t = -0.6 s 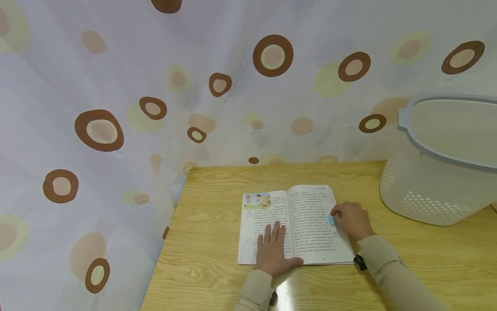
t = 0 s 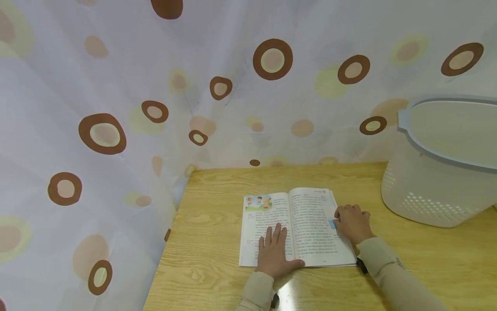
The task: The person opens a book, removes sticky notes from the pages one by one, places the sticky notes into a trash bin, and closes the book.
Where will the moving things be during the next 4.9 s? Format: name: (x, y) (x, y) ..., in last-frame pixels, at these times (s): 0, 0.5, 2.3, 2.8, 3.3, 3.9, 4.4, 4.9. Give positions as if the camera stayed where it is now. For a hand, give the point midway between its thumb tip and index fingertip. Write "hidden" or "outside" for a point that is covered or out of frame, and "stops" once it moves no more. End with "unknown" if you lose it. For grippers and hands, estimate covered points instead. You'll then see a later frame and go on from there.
blue sticky note: (332, 224) (333, 224) hidden (466, 137) (459, 152) hidden hidden hidden

